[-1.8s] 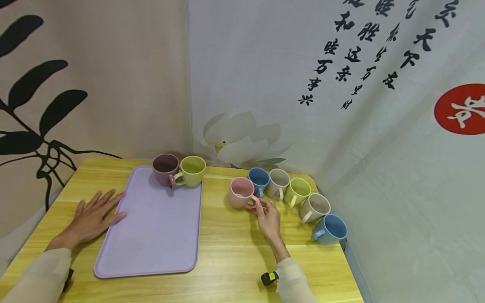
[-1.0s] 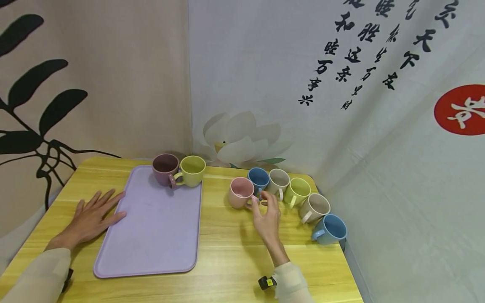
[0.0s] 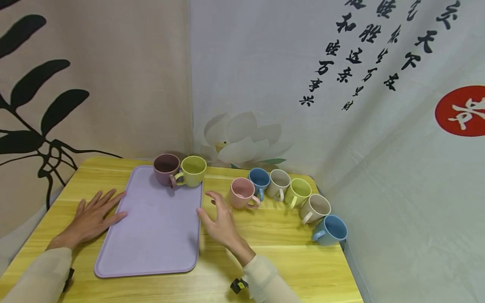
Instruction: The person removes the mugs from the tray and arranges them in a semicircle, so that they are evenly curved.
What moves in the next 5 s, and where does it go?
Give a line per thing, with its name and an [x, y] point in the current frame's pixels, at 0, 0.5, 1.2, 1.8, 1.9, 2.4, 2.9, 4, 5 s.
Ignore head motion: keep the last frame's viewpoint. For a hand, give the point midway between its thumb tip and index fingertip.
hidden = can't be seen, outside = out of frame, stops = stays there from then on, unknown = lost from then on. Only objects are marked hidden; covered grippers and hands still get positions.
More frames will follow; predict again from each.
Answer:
right hand: [198, 200] [185, 198] [175, 193] [169, 186] [169, 186] [168, 182] [167, 182] [178, 186] [191, 190]

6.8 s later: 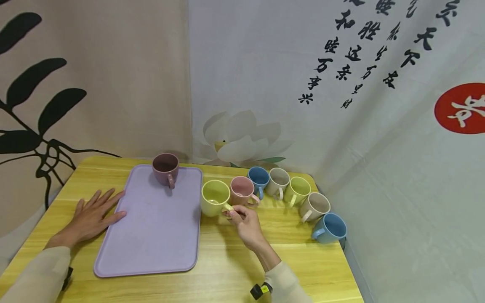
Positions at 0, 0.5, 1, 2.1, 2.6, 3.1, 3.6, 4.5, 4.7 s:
yellow-green mug: [215, 198] [225, 205] [231, 211] stops
right hand: [223, 211] [236, 217] [243, 219] [245, 217] [245, 214] [246, 213] [250, 210] [221, 200] [206, 199]

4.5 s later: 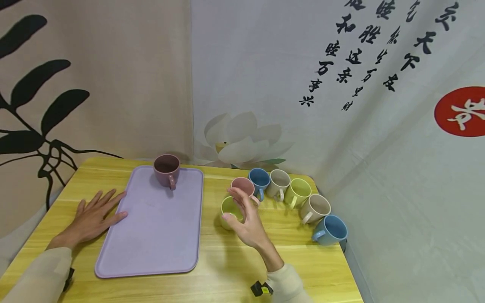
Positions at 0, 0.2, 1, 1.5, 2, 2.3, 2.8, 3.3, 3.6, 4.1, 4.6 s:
dark purple mug: [167, 170] [167, 170] [167, 170] [167, 170] [167, 170] [168, 173] [168, 181] [165, 192] [166, 202] [175, 221] [198, 232]
right hand: [223, 201] [207, 200] [176, 186] [168, 183] [164, 184] [166, 185] [170, 189] [172, 202] [175, 211] [189, 229] [212, 238]

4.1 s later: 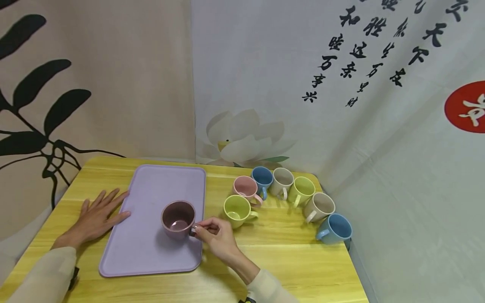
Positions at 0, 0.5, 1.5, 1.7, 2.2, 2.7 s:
dark purple mug: [178, 221] [200, 231] [235, 238] stops
right hand: [192, 228] [215, 238] [248, 242] stops

